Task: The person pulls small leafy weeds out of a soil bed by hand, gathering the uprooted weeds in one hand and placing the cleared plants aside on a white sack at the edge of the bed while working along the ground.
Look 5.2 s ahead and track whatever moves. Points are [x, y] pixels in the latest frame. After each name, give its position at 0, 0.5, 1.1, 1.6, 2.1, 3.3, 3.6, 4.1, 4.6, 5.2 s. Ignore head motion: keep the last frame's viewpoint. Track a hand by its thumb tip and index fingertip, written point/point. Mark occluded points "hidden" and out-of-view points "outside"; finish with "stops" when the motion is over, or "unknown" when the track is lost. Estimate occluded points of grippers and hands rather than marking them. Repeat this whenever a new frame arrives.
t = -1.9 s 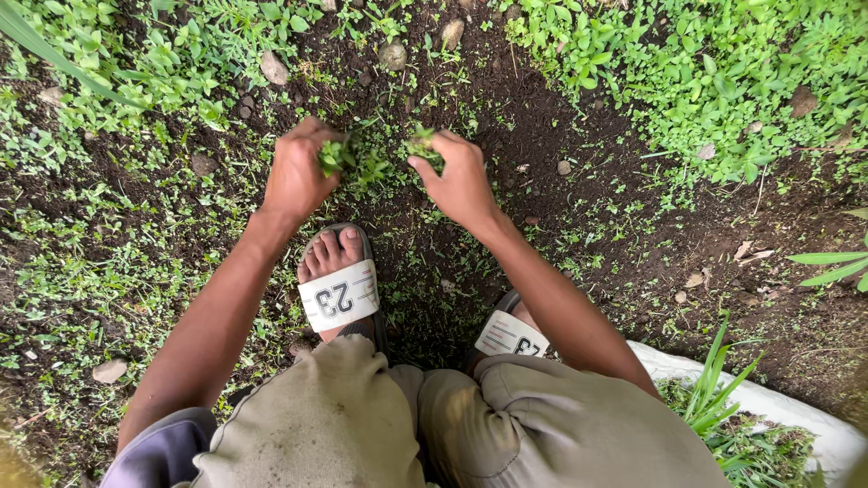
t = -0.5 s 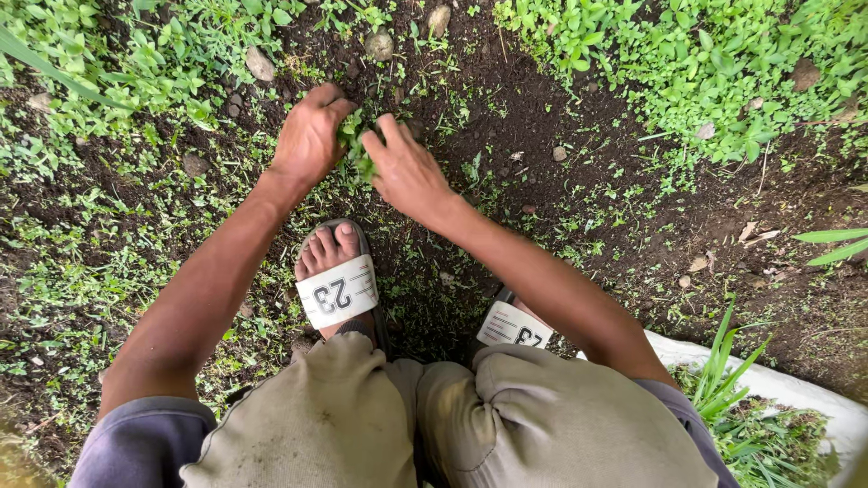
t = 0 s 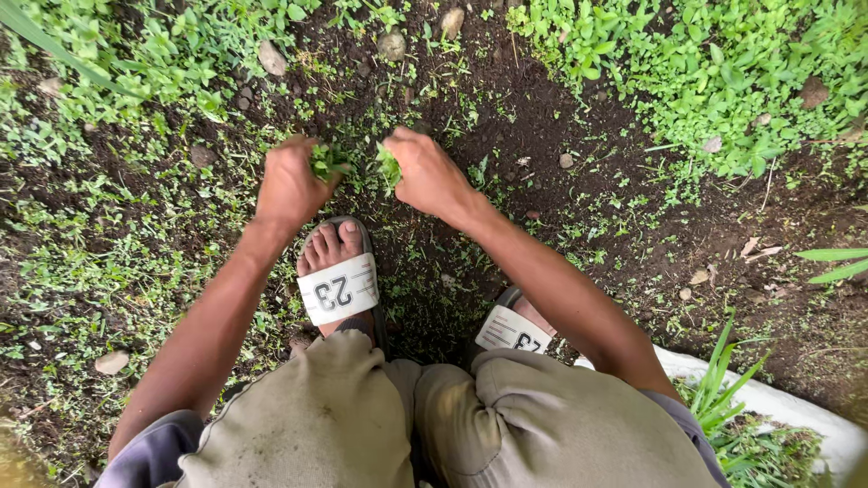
small bunch of green weeds with soil: [327, 161] [361, 178] [352, 124] [438, 152] [676, 309] hidden hidden hidden hidden hidden
small tuft of leafy weeds: [388, 165] [383, 152] [377, 135] [438, 155] [676, 309] hidden hidden hidden hidden hidden
bunch of feathery green weeds: hidden hidden hidden hidden hidden outside [330, 14] [339, 8] outside outside
left hand: [336, 165]/[325, 150] [356, 181]/[351, 171] [348, 132]/[337, 116] [449, 160]/[439, 147] [341, 80]/[294, 37] [287, 12]/outside [316, 25]/[318, 13] [315, 6]/outside outside outside
right hand: [410, 172]/[388, 145] [389, 175]/[363, 140] [401, 133]/[390, 108] [446, 146]/[427, 146] [711, 302]/[694, 298] [582, 155]/[608, 121] [454, 169]/[465, 127] [410, 208]/[416, 168] [420, 213]/[429, 179] [441, 210]/[458, 182]

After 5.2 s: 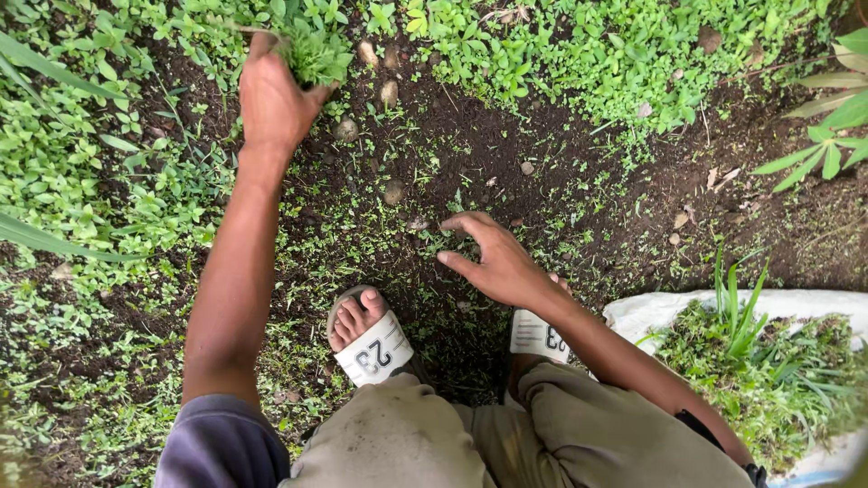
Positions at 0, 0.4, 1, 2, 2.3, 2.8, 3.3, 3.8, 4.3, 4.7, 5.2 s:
bunch of feathery green weeds: [316, 54] [304, 95] [311, 5] [318, 31] [351, 11] [342, 24] [401, 134] stops
left hand: [309, 83]/[294, 49] [300, 98]/[315, 89] [280, 8]/outside [320, 31]/[326, 21] [325, 35]/outside [311, 44]/[336, 5] [394, 134]/[393, 106] [387, 142]/[394, 104] stops
right hand: [441, 257]/[445, 226] [430, 258]/[436, 226] [427, 262]/[430, 231] [428, 273]/[419, 245] [427, 270]/[419, 242] [449, 225]/[442, 206] [479, 86]/[502, 43] [498, 73]/[508, 62] [504, 107]/[503, 113] [503, 96]/[527, 69] [508, 86]/[507, 93]

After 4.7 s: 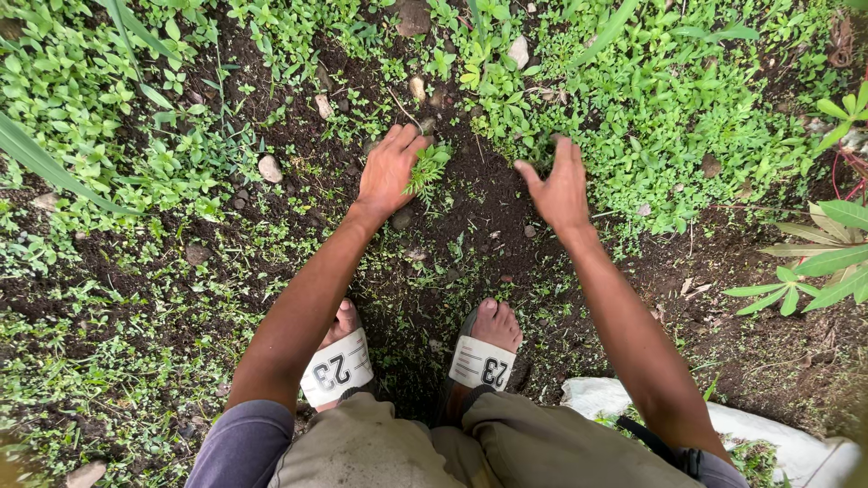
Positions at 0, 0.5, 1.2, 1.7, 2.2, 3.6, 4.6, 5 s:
bunch of broad-leaved yellow-green weeds: hidden hidden hidden [510, 158] [507, 142] [478, 116] [495, 119] [492, 81]
left hand: [407, 173]/[426, 140] [409, 173]/[425, 140] [422, 164]/[428, 141] [425, 161]/[427, 143] [423, 158]/[427, 141] [421, 161]/[426, 141] [410, 161]/[421, 143] [408, 154]/[420, 142]
right hand: [527, 162]/[554, 145] [532, 154]/[530, 160] [506, 157]/[519, 145] [498, 160]/[496, 153] [509, 146]/[504, 139] [492, 127]/[487, 113] [487, 114]/[487, 117] [483, 95]/[503, 69]

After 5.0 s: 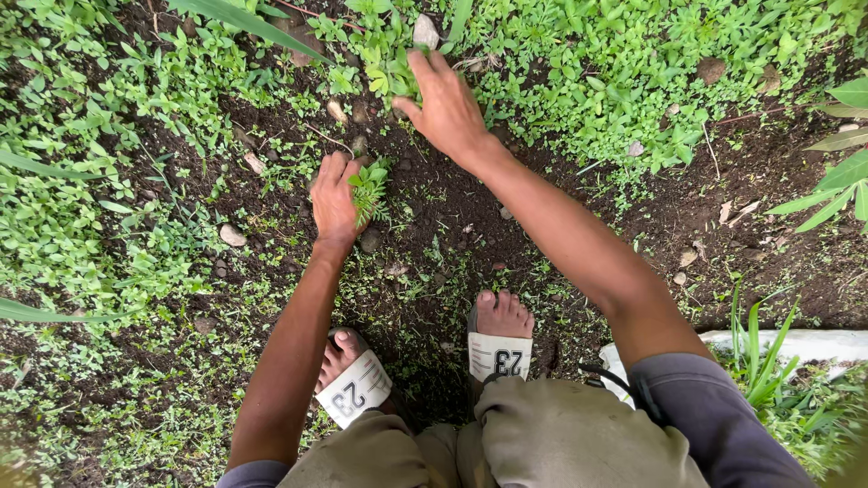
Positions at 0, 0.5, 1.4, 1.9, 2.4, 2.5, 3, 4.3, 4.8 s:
bunch of feathery green weeds: [368, 190] [369, 189] [371, 188] [371, 187] [371, 184] [369, 187] [370, 185] [358, 81] [354, 111]
bunch of broad-leaved yellow-green weeds: [406, 77] [418, 74] [383, 103] [426, 109] [425, 99] [417, 103] [428, 101] [422, 98] [362, 43]
left hand: [359, 174]/[365, 159] [355, 180]/[363, 160] [368, 181]/[364, 161] [338, 182]/[364, 153] [348, 175]/[364, 154] [360, 176]/[364, 157] [364, 178]/[364, 159] [348, 107]/[326, 48] [340, 97]/[350, 79]
right hand: [401, 95]/[412, 61] [399, 89]/[408, 75] [395, 116]/[392, 90] [430, 120]/[438, 88] [428, 117]/[429, 104] [422, 119]/[428, 95] [428, 119]/[433, 110] [438, 89]/[420, 72] [376, 59]/[369, 10]

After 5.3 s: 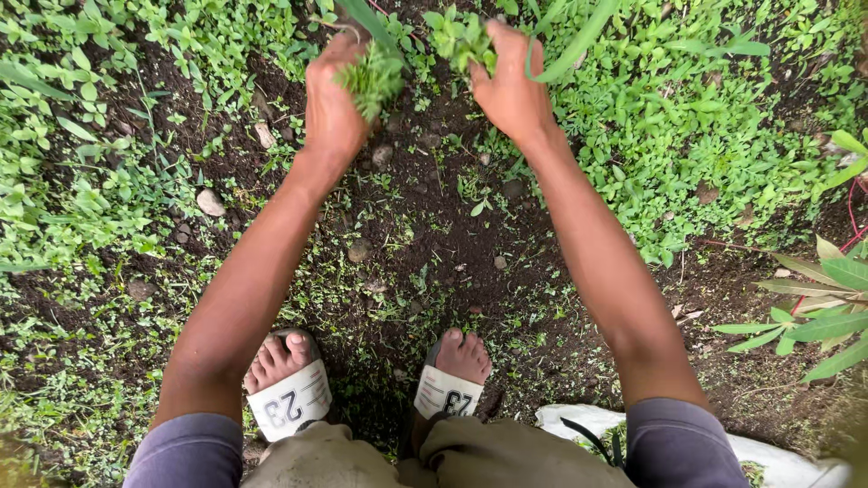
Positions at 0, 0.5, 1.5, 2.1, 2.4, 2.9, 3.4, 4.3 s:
bunch of feathery green weeds: [372, 80] [396, 80] [422, 67] [360, 91] [409, 84] [419, 88] [327, 71] [339, 97]
bunch of broad-leaved yellow-green weeds: [461, 39] [456, 50] hidden [508, 78] [493, 86] [476, 106] [446, 105] [432, 67]
left hand: [374, 80]/[385, 59] [380, 85]/[397, 66] [386, 61]/[411, 24] [355, 105]/[369, 84] [397, 88]/[400, 35] [391, 83]/[419, 64] [332, 68]/[348, 57] [326, 99]/[340, 82]
right hand: [456, 59]/[465, 23] [444, 55]/[433, 48] unknown

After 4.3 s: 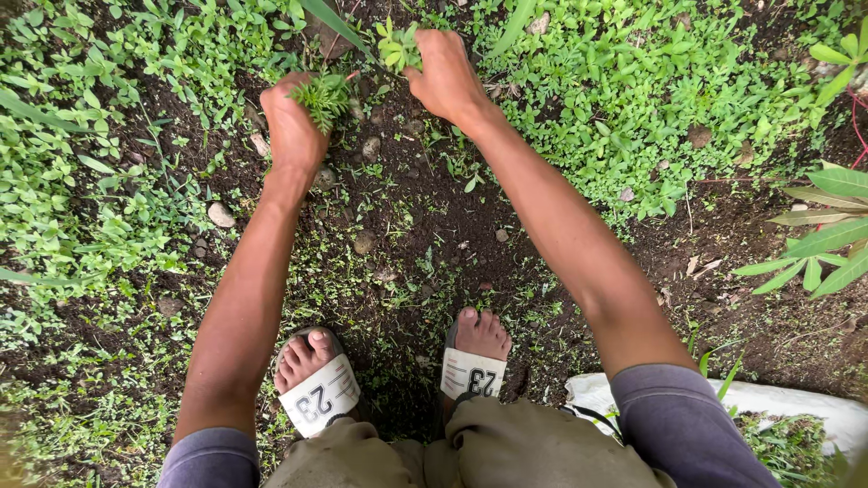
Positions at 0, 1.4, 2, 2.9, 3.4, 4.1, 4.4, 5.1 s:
bunch of feathery green weeds: [323, 99] [351, 138] [274, 162] [244, 180] [295, 166] [434, 241] [573, 368] hidden
bunch of broad-leaved yellow-green weeds: [397, 47] hidden [354, 102] [298, 141] [280, 152] [437, 237] [573, 368] hidden
dry brown leaf on a long stem: [330, 43] [330, 43] [310, 43] [292, 72] [310, 60] [328, 140] [437, 276] hidden
left hand: [312, 103]/[322, 86] [350, 141]/[356, 119] [286, 156]/[281, 151] [262, 174]/[262, 171] [282, 187]/[279, 150] [443, 291]/[393, 213] [535, 452]/[574, 337] [179, 234]/[140, 208]

